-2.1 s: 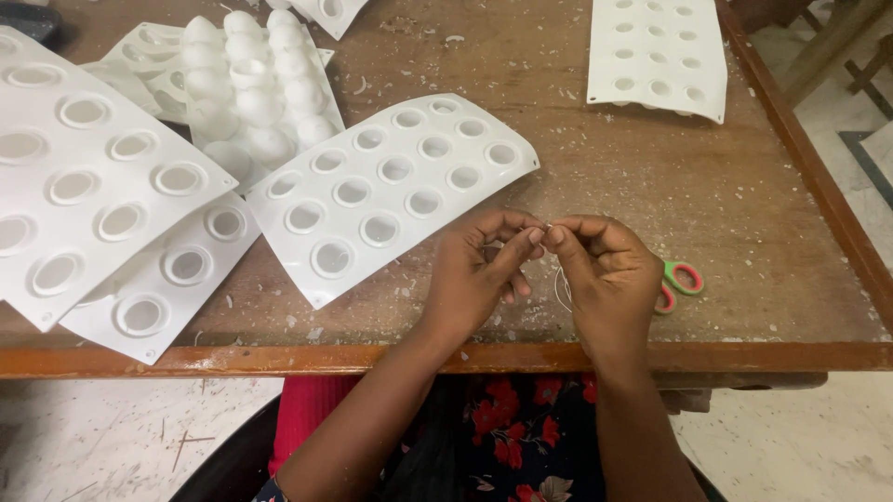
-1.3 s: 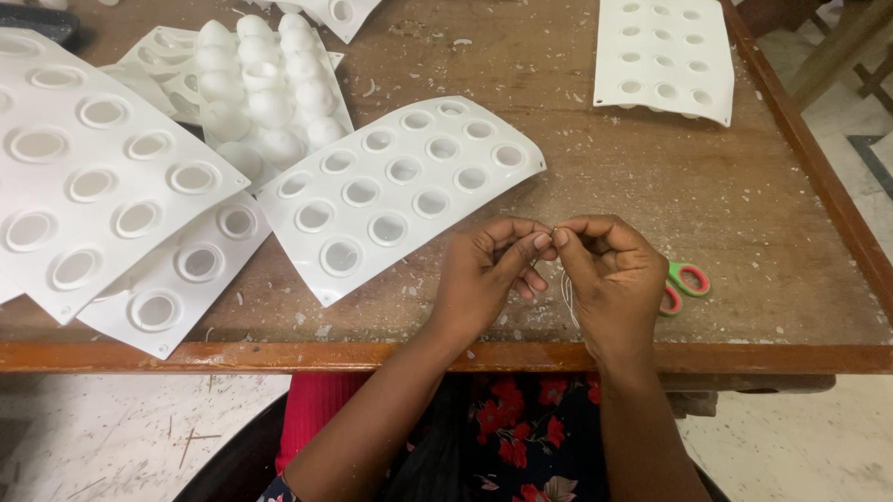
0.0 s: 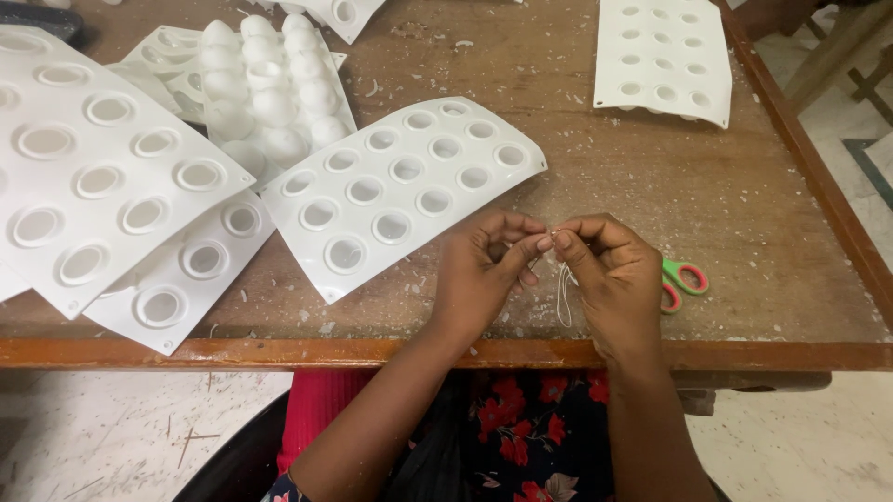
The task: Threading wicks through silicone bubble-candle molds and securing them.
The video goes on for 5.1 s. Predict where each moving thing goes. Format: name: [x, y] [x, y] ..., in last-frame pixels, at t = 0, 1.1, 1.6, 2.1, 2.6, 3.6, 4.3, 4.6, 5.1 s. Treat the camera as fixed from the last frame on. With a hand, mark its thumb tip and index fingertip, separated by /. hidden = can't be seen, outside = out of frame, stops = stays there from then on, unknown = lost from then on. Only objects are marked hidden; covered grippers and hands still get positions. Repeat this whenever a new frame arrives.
white silicone bubble mold: [403, 187] [403, 187] [403, 187] [403, 187] [403, 187] [526, 220] [530, 204] [523, 198] [524, 196]
long metal needle: [548, 233] [545, 301] [550, 322] [631, 249] [559, 253] hidden [498, 322] [479, 320] [483, 319]
white wick thread: [562, 293] [565, 299] [540, 264] [569, 300] hidden hidden [557, 347] stops
left hand: [545, 241]/[542, 231] [545, 242]/[558, 232] [534, 230]/[537, 234] [553, 244]/[551, 244] [289, 236]/[313, 195] [432, 307]/[446, 263] [468, 224]/[491, 238] [457, 220]/[483, 236] [457, 220]/[483, 237]
right hand: [560, 234]/[555, 230] [564, 251]/[552, 253] [548, 270]/[553, 259] [571, 262]/[567, 250] [552, 278]/[533, 277] [629, 202]/[617, 201] [507, 369]/[490, 329] [488, 359]/[471, 325] [490, 357]/[473, 323]

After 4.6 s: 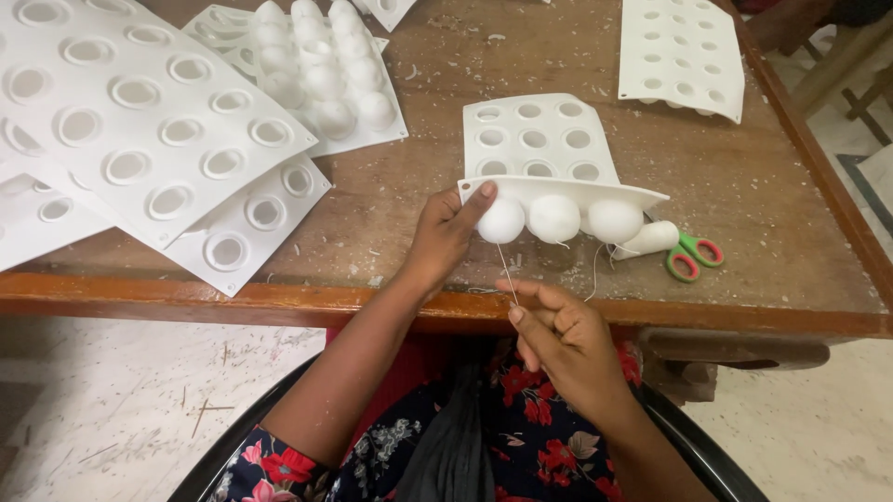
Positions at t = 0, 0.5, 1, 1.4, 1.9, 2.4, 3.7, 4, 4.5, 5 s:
white silicone bubble mold: [548, 170] [550, 169] [552, 170] [548, 173] [549, 174] [554, 175] [565, 178] [563, 171] [566, 161] [557, 153]
long metal needle: [508, 276] [512, 274] [513, 271] [513, 258] [514, 254] hidden [528, 250] [528, 240] [529, 224] [529, 208]
white wick thread: [594, 276] [594, 276] [594, 276] [594, 276] hidden hidden [607, 288] [596, 273] [579, 244] [553, 209]
left hand: [489, 185]/[509, 204] [490, 185]/[509, 205] [494, 190]/[513, 206] [500, 201]/[516, 215] [508, 209]/[513, 213] [531, 274]/[517, 231] [527, 221]/[523, 183] [524, 203]/[511, 141] [518, 190]/[535, 193] [543, 238]/[550, 200]
right hand: [515, 312]/[498, 283] [518, 309]/[500, 281] [516, 305]/[500, 280] [513, 286]/[501, 268] [507, 262]/[496, 250] [544, 273]/[541, 270] [625, 346]/[582, 344] [614, 335]/[596, 326] [575, 248]/[572, 232] [571, 209]/[567, 198]

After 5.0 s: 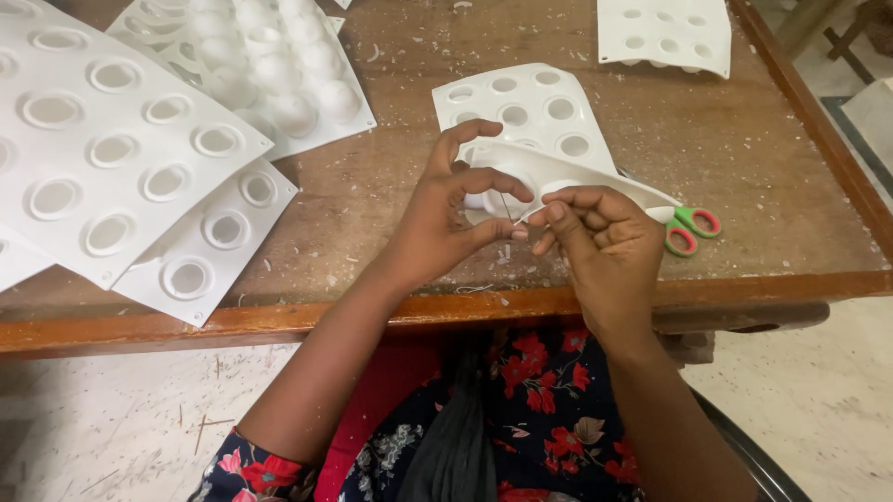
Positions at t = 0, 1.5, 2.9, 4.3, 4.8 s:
white wick thread: [529, 213] [518, 227] [532, 232] [527, 240] [514, 238]
left hand: [524, 239]/[527, 198] [503, 222]/[511, 200] [510, 221]/[511, 205] [503, 227]/[514, 207] [479, 245]/[477, 221]
right hand: [551, 206]/[545, 195] [504, 226]/[517, 207] [505, 228]/[518, 214] [498, 231]/[511, 225] [493, 228]/[502, 220]

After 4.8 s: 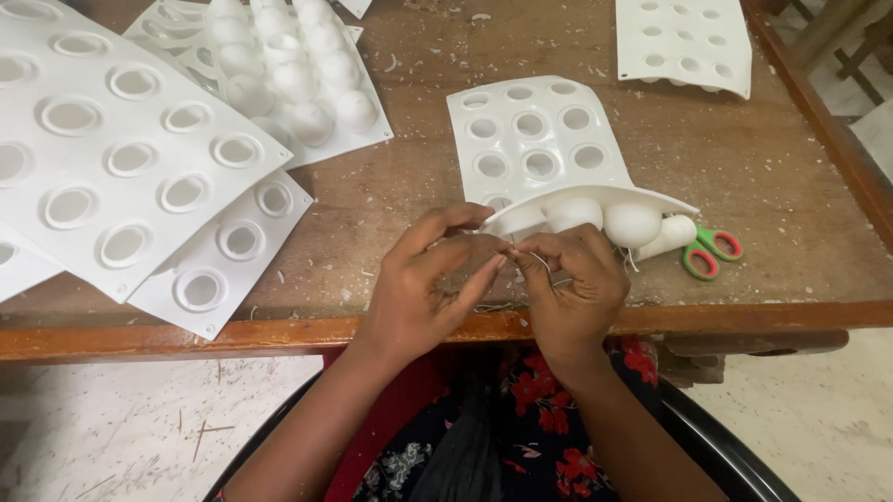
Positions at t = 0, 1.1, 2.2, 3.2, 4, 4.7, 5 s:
white wick thread: [534, 259] [523, 263] [519, 266] [527, 269] [501, 254] [519, 275] [527, 294]
left hand: [499, 265]/[499, 241] [501, 269]/[493, 244] [496, 258]/[491, 237] [493, 262]/[502, 249] [467, 231]/[469, 225] [489, 268]/[492, 259] [491, 272]/[491, 261]
right hand: [512, 247]/[523, 240] [512, 250]/[517, 243] [527, 257]/[518, 242] [517, 252]/[516, 242] [521, 258]/[514, 246] [517, 261]/[519, 260] [625, 248]/[599, 240]

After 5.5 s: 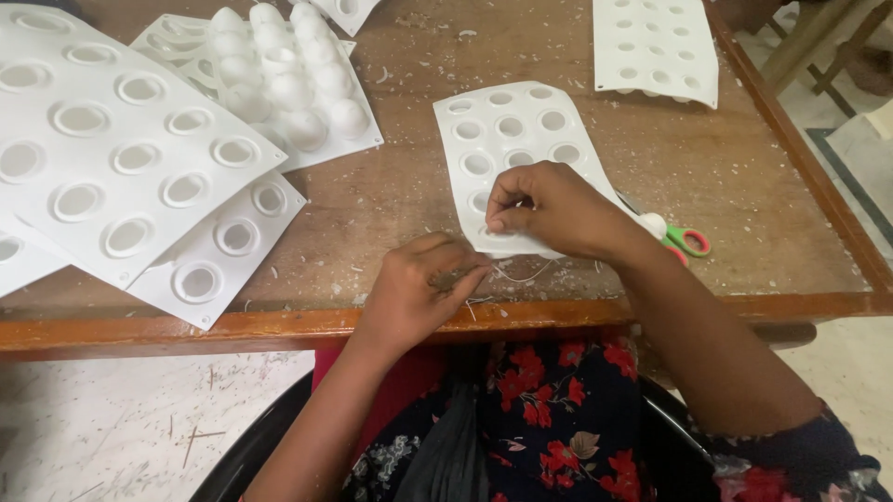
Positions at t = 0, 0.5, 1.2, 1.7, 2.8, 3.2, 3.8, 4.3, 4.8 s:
white silicone bubble mold: [522, 167] [526, 173] [518, 189] [519, 188] [531, 190] [538, 188] [532, 180] stops
long metal needle: [498, 220] [506, 193] [525, 171] [598, 142] hidden hidden hidden hidden hidden
white wick thread: [519, 276] [485, 311] [500, 200] [522, 178] [514, 325] [520, 264] [529, 273] [526, 338] [555, 349]
left hand: [485, 274]/[479, 262] [473, 249]/[483, 224] [461, 264]/[489, 248] [454, 261]/[487, 247] [468, 254]/[490, 239] [500, 230]/[501, 217] [519, 275]/[517, 261] [516, 279]/[514, 252] [517, 277]/[515, 250]
right hand: [492, 227]/[496, 223] [498, 211]/[497, 210] [549, 134]/[552, 142] [604, 128]/[602, 136] [826, 296]/[798, 296] [519, 288]/[523, 251] [536, 277]/[541, 276] [551, 376]/[549, 377] [601, 408]/[594, 406]

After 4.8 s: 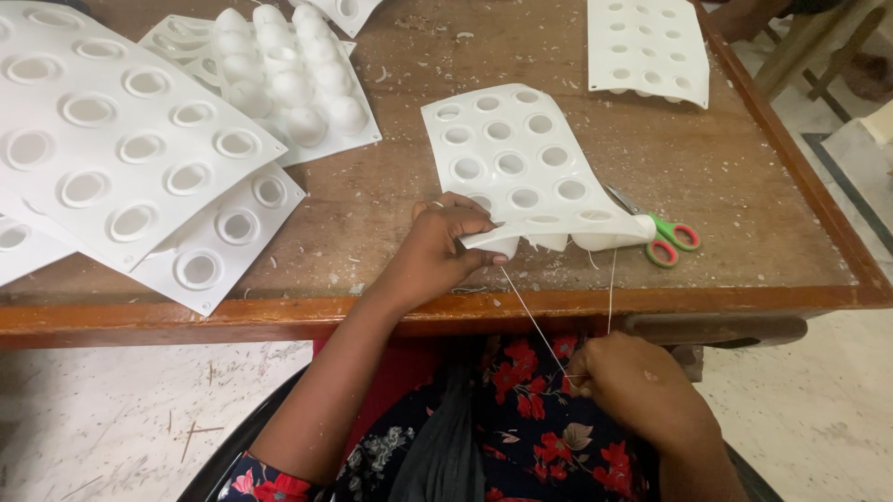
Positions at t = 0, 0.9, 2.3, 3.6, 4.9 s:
long metal needle: hidden hidden [700, 221] [681, 228] [681, 228]
white wick thread: [544, 339] [521, 330] stops
green and pink scissors: [661, 233] [661, 233] [661, 233] [613, 299] [550, 270]
left hand: [504, 266]/[502, 239] [503, 263]/[502, 237] [506, 236]/[501, 217] [498, 231]/[499, 230] [500, 227]/[504, 222]
right hand: [587, 394]/[581, 392] [527, 314]/[529, 296] [700, 226]/[716, 223] [589, 343]/[615, 319] [560, 306]/[602, 295]

